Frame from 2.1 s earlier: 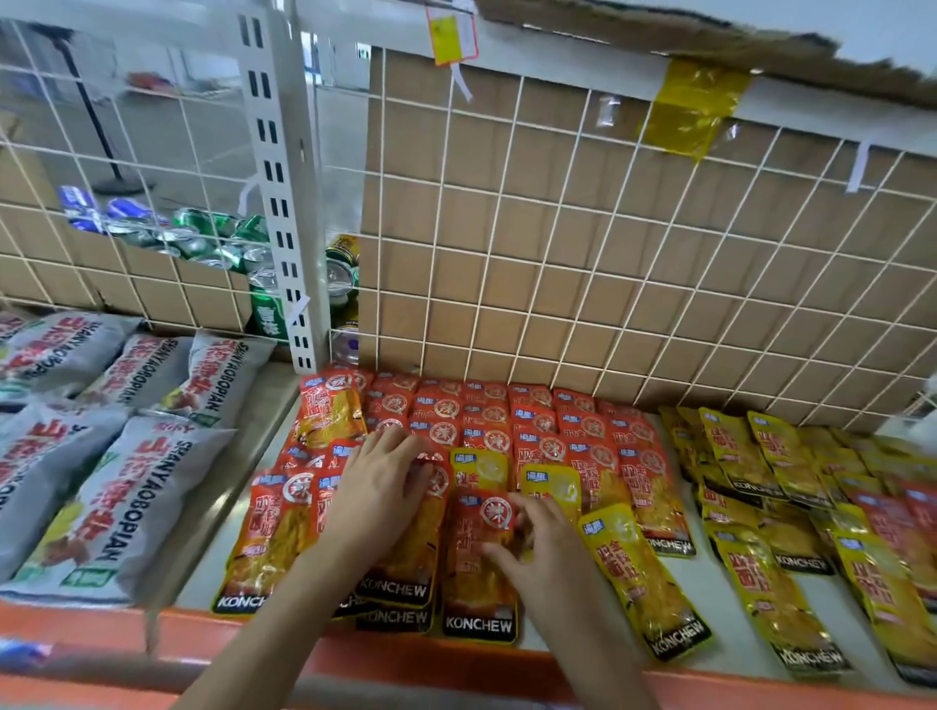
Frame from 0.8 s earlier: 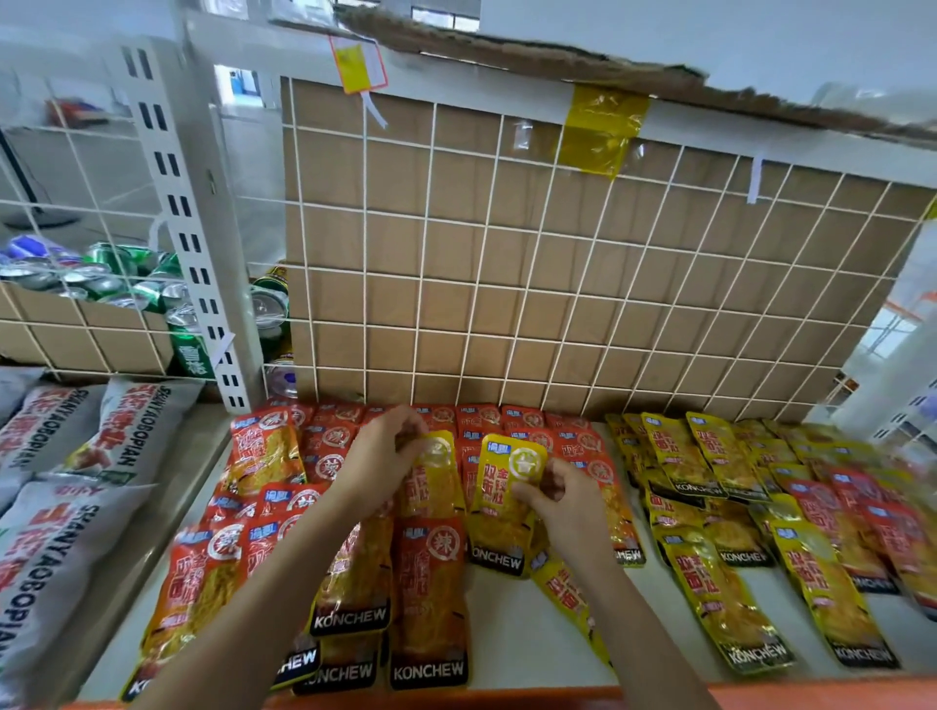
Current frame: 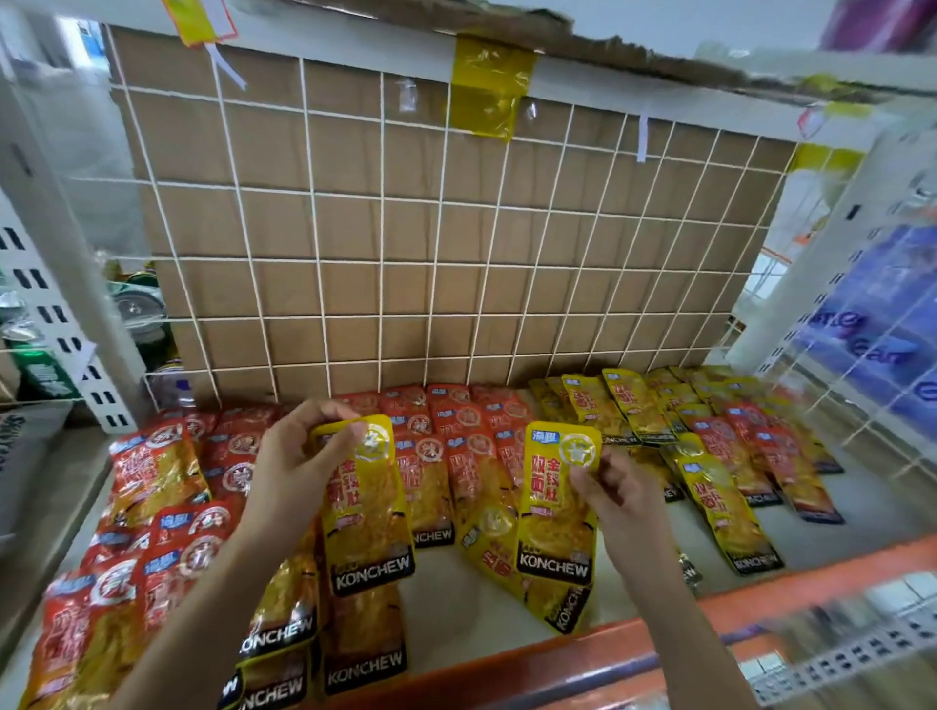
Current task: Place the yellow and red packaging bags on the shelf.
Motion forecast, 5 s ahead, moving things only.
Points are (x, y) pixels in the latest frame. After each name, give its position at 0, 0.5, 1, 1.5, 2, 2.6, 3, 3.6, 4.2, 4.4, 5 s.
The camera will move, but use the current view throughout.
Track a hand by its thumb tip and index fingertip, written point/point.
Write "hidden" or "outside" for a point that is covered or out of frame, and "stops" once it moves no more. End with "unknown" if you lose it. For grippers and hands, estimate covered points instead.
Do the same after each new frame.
yellow KONCHEW snack packet: (365, 505) (463, 540) (644, 526) (691, 523) (685, 529) stops
yellow KONCHEW snack packet: (559, 502) (688, 542) (775, 521) (765, 508) stops
red KONCHEW snack packet: (735, 458) (735, 458) (735, 458) (735, 458) (735, 458) (735, 458) (741, 449) (760, 421) (818, 431) (778, 471) (527, 574)
red KONCHEW snack packet: (795, 471) (795, 471) (795, 471) (795, 471) (795, 471) (795, 471) (797, 476) (830, 461) (882, 464) (855, 477) (742, 498)
left hand: (364, 424)/(364, 427) (454, 458)/(455, 464) (616, 460)/(629, 455) (691, 489)/(675, 454) (677, 486)/(670, 458) (741, 435)/(714, 405) (738, 454)/(708, 410) (737, 395)/(733, 374) (802, 393)/(743, 384) (774, 434)/(702, 417) (513, 511)/(482, 493)
right hand: (566, 466)/(572, 480) (695, 507)/(707, 524) (774, 487)/(774, 491) (755, 477)/(756, 471) (751, 479)/(750, 455) (785, 458)/(789, 444) (779, 466)/(788, 434) (817, 445)/(829, 441) (875, 443)/(881, 445) (850, 457)/(853, 451) (735, 473)/(734, 463)

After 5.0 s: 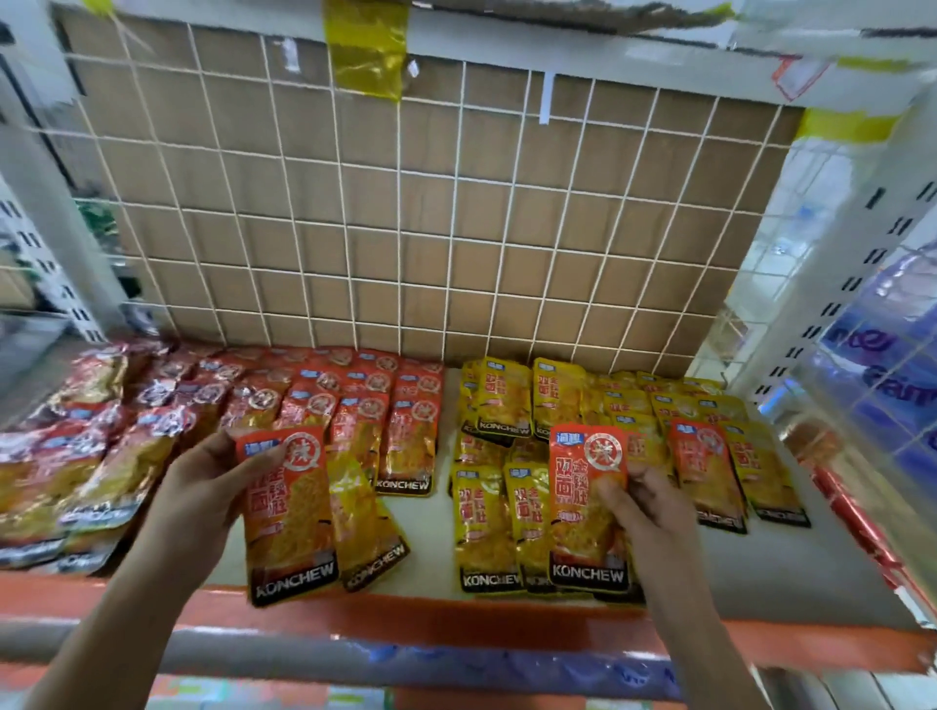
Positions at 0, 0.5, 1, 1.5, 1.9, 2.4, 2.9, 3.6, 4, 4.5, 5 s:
yellow KONCHEW snack packet: (362, 523) (362, 523) (362, 523) (320, 495) (324, 512) (359, 507) (465, 511) (761, 550) (799, 525) (777, 522) (774, 520)
red KONCHEW snack packet: (287, 514) (227, 495) (220, 506) (195, 528) stops
red KONCHEW snack packet: (589, 508) (389, 495) (268, 499) (253, 509) (260, 505) stops
left hand: (289, 452)/(285, 435) (249, 444)/(248, 428) (251, 444)/(266, 422) (257, 451)/(273, 431) (260, 485)/(290, 450) (245, 490)/(292, 435) (287, 481)/(302, 437) (467, 467)/(466, 423) (601, 460)/(586, 425) (716, 455)/(698, 417) (720, 468)/(692, 403)
right hand: (595, 481)/(597, 471) (407, 473)/(417, 459) (281, 472)/(306, 441) (304, 474)/(329, 453) (289, 507)/(378, 454) (350, 499)/(397, 471) (460, 503)/(481, 491) (763, 539)/(775, 540) (809, 510)/(818, 507) (772, 513)/(793, 502) (766, 515)/(789, 504)

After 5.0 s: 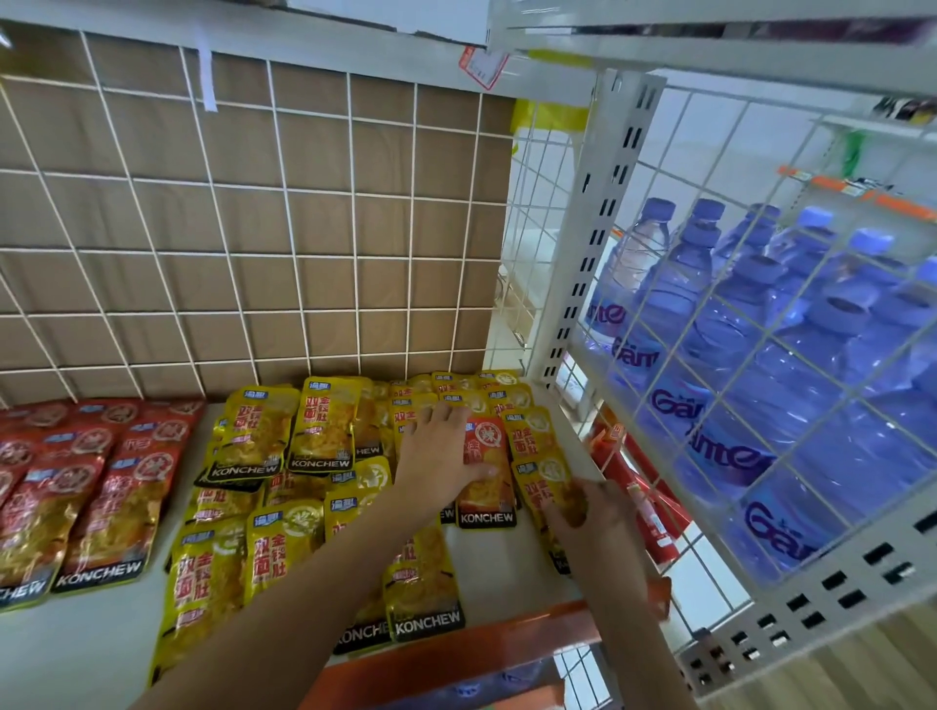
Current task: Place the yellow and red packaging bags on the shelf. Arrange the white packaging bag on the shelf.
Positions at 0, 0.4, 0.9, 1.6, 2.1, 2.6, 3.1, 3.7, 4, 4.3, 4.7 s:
red KONCHEW snack packet: (486, 471) (494, 461) (377, 467) (11, 607) outside outside outside outside outside outside hidden
left hand: (498, 461)/(472, 398) (510, 456)/(489, 377) (385, 439)/(376, 409) (22, 570)/outside (12, 592)/(4, 523) outside outside unknown
right hand: (540, 499)/(565, 481) (542, 498)/(564, 481) (542, 514)/(551, 485) (356, 523)/(372, 482) (299, 521)/(312, 472) (233, 528)/(249, 476) outside/(9, 492) outside outside outside outside

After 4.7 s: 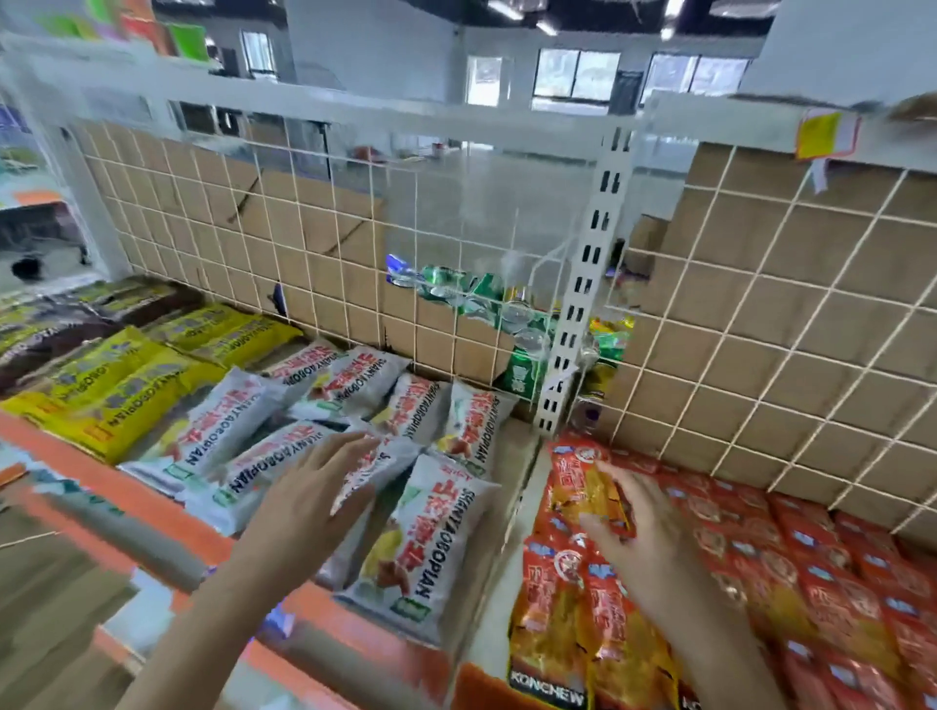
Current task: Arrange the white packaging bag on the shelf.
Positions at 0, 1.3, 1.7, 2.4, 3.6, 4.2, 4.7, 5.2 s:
white yam chip bag: (414, 408) (419, 408) (424, 414) (430, 420) (421, 416) stops
white yam chip bag: (300, 366) (300, 366) (300, 366) (300, 366) (307, 370) (322, 378) (321, 377) (326, 371)
left hand: (384, 480)/(381, 445) (435, 437)/(449, 388) (447, 445)/(460, 387) (457, 418)/(464, 382) (331, 376)/(348, 352) (341, 365)/(353, 344) (333, 388)/(356, 350) (370, 381)/(393, 363)
right hand: (579, 510)/(591, 458) (441, 438)/(481, 394) (440, 437)/(468, 389) (449, 427)/(471, 389) (332, 366)/(360, 342) (336, 393)/(366, 354) (321, 394)/(374, 351) (311, 411)/(376, 375)

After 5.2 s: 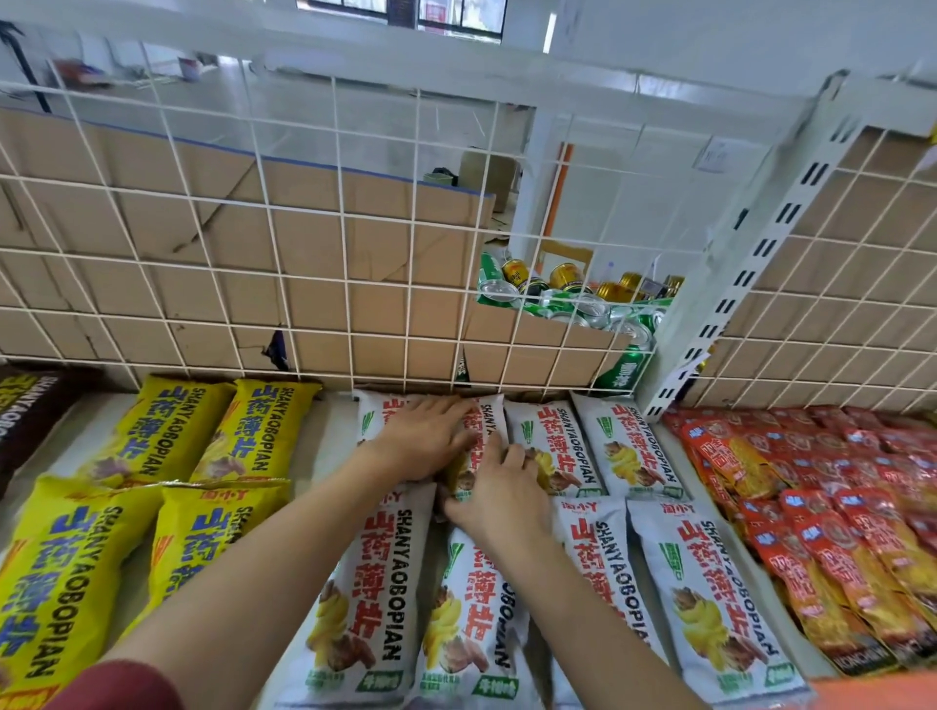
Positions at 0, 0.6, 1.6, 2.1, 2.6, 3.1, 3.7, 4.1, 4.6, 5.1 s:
white yam chip bag: (362, 597) (362, 597) (372, 584) (380, 584) (373, 593) (381, 600) (385, 601) (388, 584) (388, 575) (388, 596)
white yam chip bag: (476, 615) (476, 615) (479, 632) (478, 631) (488, 631) (489, 596) (498, 616) stops
left hand: (477, 425)/(476, 393) (451, 417)/(453, 380) (367, 493)/(337, 445) (410, 533)/(396, 469) (414, 566)/(397, 474) (422, 572)/(397, 484) (429, 670)/(358, 510) (450, 649)/(352, 516) (443, 644)/(350, 523) (434, 635)/(379, 532)
right hand: (441, 492)/(494, 418) (453, 469)/(491, 413) (449, 497)/(451, 463) (451, 551)/(480, 489) (456, 597)/(485, 501) (457, 556)/(479, 471) (438, 508)/(441, 457) (375, 476)/(397, 496) (381, 469)/(398, 478) (453, 444)/(459, 450)

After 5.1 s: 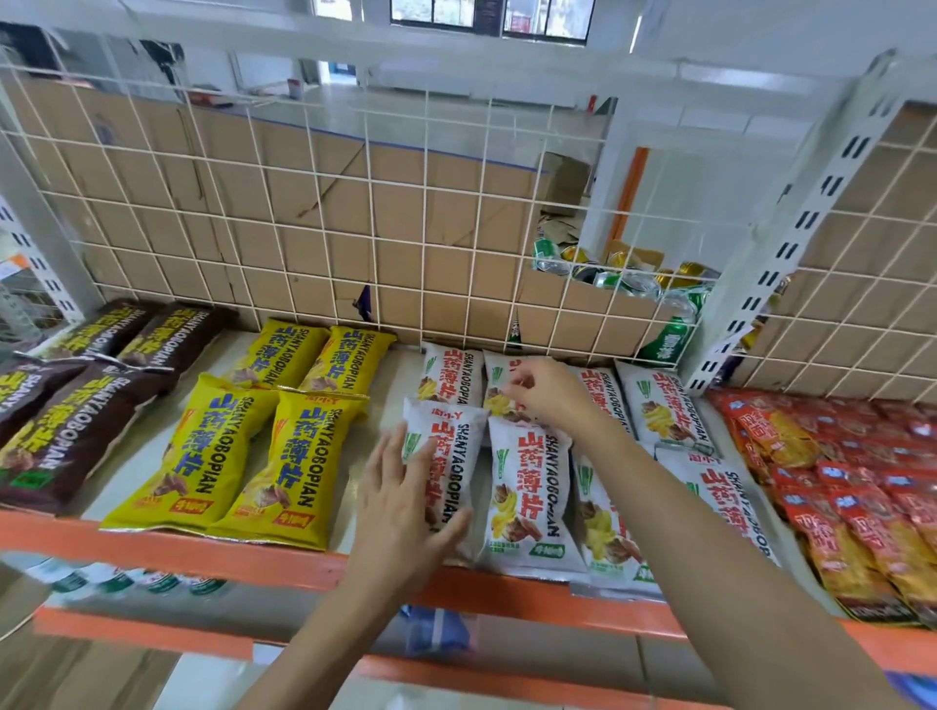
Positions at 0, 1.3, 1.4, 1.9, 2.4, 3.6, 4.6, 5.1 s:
white yam chip bag: (608, 527) (608, 527) (608, 527) (608, 527) (651, 513) (666, 493) (664, 492) (654, 496)
left hand: (472, 509)/(435, 439) (488, 487)/(437, 421) (479, 507)/(429, 431) (475, 495)/(441, 435) (651, 506)/(643, 448) (677, 557)/(626, 475) (677, 554)/(622, 462) (658, 516)/(618, 477)
right hand: (501, 384)/(505, 392) (513, 398)/(524, 410) (515, 402)/(522, 413) (539, 391)/(540, 397) (639, 431)/(631, 436) (595, 407)/(606, 426) (580, 401)/(590, 420) (606, 415)/(604, 423)

